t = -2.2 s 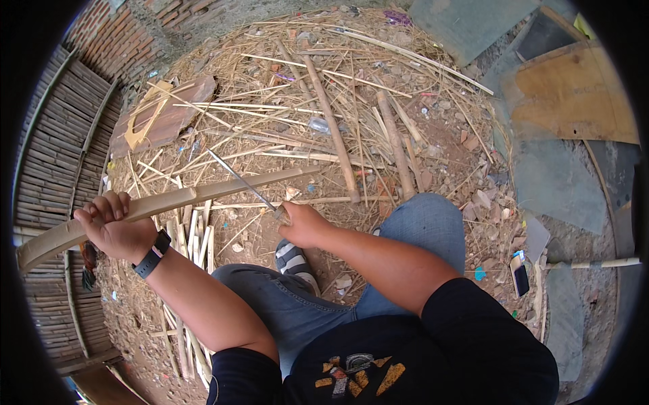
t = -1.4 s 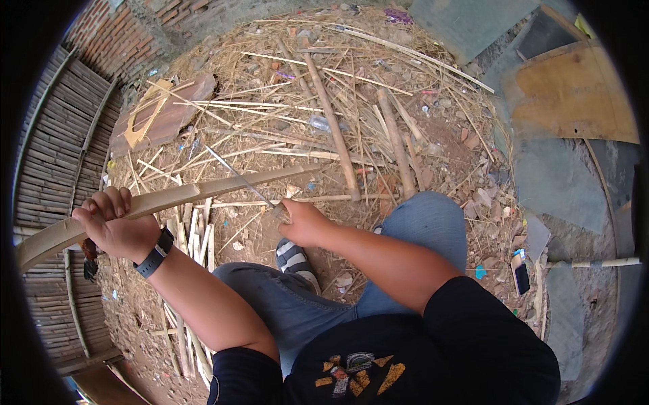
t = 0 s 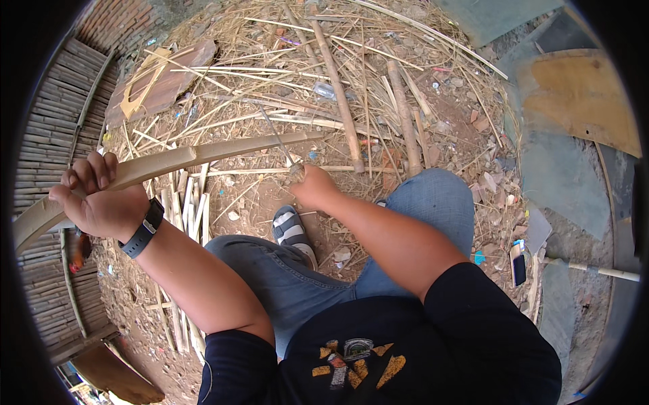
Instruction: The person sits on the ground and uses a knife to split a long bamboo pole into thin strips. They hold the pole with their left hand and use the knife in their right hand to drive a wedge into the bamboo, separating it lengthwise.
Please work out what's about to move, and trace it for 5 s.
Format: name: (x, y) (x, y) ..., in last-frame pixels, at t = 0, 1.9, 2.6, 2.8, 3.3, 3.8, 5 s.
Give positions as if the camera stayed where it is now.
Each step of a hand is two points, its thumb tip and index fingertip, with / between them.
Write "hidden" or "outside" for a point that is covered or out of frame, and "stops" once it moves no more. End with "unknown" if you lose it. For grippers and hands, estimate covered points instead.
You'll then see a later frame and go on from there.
long knife with wooden handle: (283, 147) (364, 114) (443, 99) (442, 93) (458, 102) (450, 102) (474, 110)
flat split bamboo strip: (164, 162) (123, 217) hidden hidden hidden hidden hidden
long round bamboo pole: (340, 94) (340, 94) (340, 94) (340, 94) (338, 81) (344, 76) (378, 69)
left hand: (50, 191)/(76, 182) (143, 254)/(125, 253) (311, 116)/(296, 116) (354, 154)/(342, 140) (363, 160)/(353, 157) (363, 153)/(357, 158) (380, 168)/(373, 154)
right hand: (292, 189)/(299, 176) (353, 159)/(356, 155) (426, 89)/(431, 96) (428, 93)/(428, 97) (447, 106)/(444, 107) (438, 110)/(434, 109) (461, 112)/(461, 114)

